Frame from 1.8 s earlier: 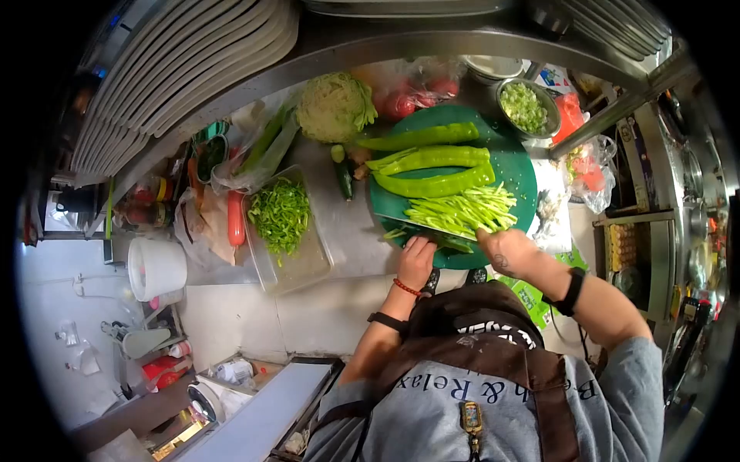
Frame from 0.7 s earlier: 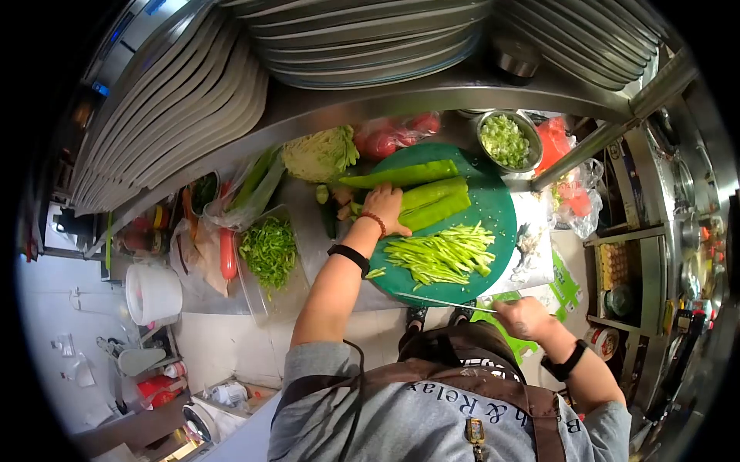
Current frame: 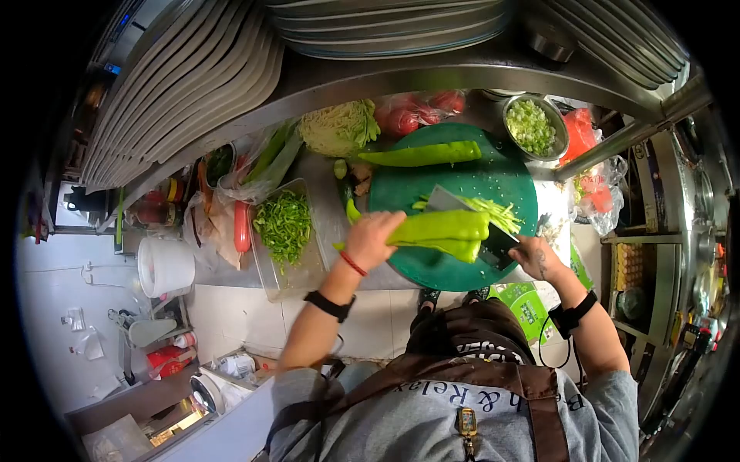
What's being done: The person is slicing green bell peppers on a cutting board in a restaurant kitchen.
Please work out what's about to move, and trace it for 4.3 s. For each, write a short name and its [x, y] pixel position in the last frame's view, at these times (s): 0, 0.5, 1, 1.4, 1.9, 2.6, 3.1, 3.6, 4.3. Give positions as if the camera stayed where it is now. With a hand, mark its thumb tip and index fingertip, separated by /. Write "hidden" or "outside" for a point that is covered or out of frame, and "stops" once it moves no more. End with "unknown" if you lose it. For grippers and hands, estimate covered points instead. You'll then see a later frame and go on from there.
steel cleaver: [476, 228] [467, 216] [468, 234] [462, 241] [452, 233] [452, 232] [455, 246] [442, 231] [433, 234]
bunch of long green peppers: [425, 231] [426, 249] [421, 251] [419, 251] [413, 250] [410, 251] [405, 250] stops
pile of green pepper strips: [486, 213] [480, 210] [463, 219] stops
left hand: [397, 243]/[402, 213] [432, 261]/[449, 240] [444, 268]/[456, 258] [447, 268]/[454, 260] [450, 264]/[455, 254] [450, 265]/[449, 258] [439, 265]/[442, 257] [441, 261]/[439, 255] [427, 263]/[429, 255]
right hand: [513, 253]/[518, 249] [514, 257]/[519, 252] [519, 267]/[525, 262] [516, 280]/[518, 274] [501, 264]/[504, 260] [494, 267]/[500, 261] [499, 286]/[505, 279] [487, 270]/[490, 265] [486, 267]/[485, 258]

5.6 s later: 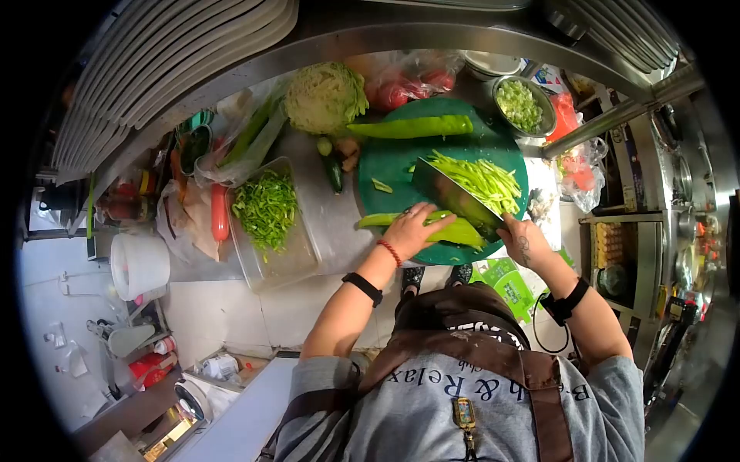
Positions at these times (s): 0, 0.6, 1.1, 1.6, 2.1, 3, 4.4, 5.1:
steel cleaver: [457, 199] [468, 191] [458, 212] [445, 207] [446, 207] [446, 197] [437, 196] [438, 193]
left hand: [432, 242]/[451, 217] [435, 241]/[447, 229] [434, 235]/[438, 229] [434, 232]/[436, 230] [439, 229]/[440, 225] [411, 218]/[420, 206] [451, 251]/[455, 241] [428, 228]/[430, 220]
right hand: [501, 232]/[507, 227] [514, 232]/[520, 226] [507, 249]/[510, 244] [499, 237]/[499, 233] [490, 240]/[495, 235] [490, 233]/[495, 227] [485, 229]/[487, 219] [486, 225]/[490, 219]

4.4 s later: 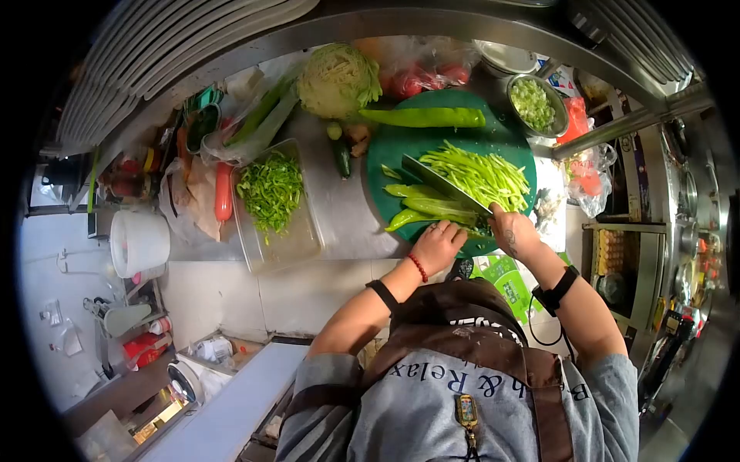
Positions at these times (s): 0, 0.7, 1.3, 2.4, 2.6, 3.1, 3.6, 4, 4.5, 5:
steel cleaver: [446, 187] [448, 184] [443, 183] [428, 179] [442, 178] [441, 182] [436, 190] [434, 186] [432, 192] [433, 185]
bunch of long green peppers: [432, 209] [432, 203] [427, 209] [424, 211] [431, 210] [440, 222] stops
left hand: [456, 243]/[461, 234] [435, 218]/[438, 210] [422, 214]/[426, 206] [411, 204]/[415, 193] [423, 206]/[427, 193] [427, 207]/[434, 200] [423, 210]/[431, 202] [423, 208]/[428, 203] [421, 210]/[424, 205] [426, 202]/[428, 198]
right hand: [492, 224]/[495, 214] [493, 220]/[498, 214] [495, 225]/[497, 219] [473, 219]/[476, 212] [486, 212]/[493, 207] [490, 213]/[493, 207] [482, 225]/[484, 218] [490, 218]/[488, 211] [478, 229]/[483, 223] [484, 216]/[489, 209]

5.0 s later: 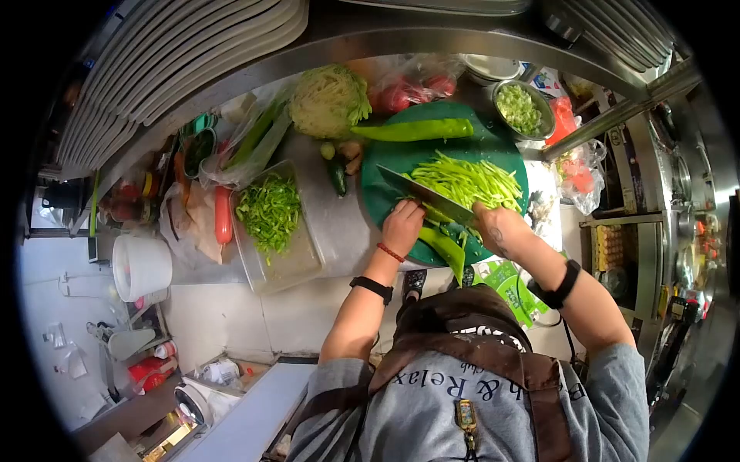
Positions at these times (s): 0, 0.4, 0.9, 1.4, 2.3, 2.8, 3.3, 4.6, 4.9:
bunch of long green peppers: [437, 237] [441, 243] [427, 223] [413, 220] [420, 220] [426, 223] stops
left hand: [421, 214]/[422, 210] [421, 215]/[423, 210] [406, 231]/[415, 221] [411, 219]/[413, 211] [407, 218]/[411, 215] [405, 219]/[407, 216] [409, 218]/[408, 217] [410, 235]/[417, 226] [415, 234]/[419, 230]
right hand: [478, 223]/[483, 216] [477, 231]/[481, 225] [472, 226]/[478, 218] [468, 227]/[473, 221] [472, 230]/[474, 223] [467, 240]/[473, 233] [468, 231]/[474, 222] [480, 239]/[482, 231] [476, 236]/[477, 229]

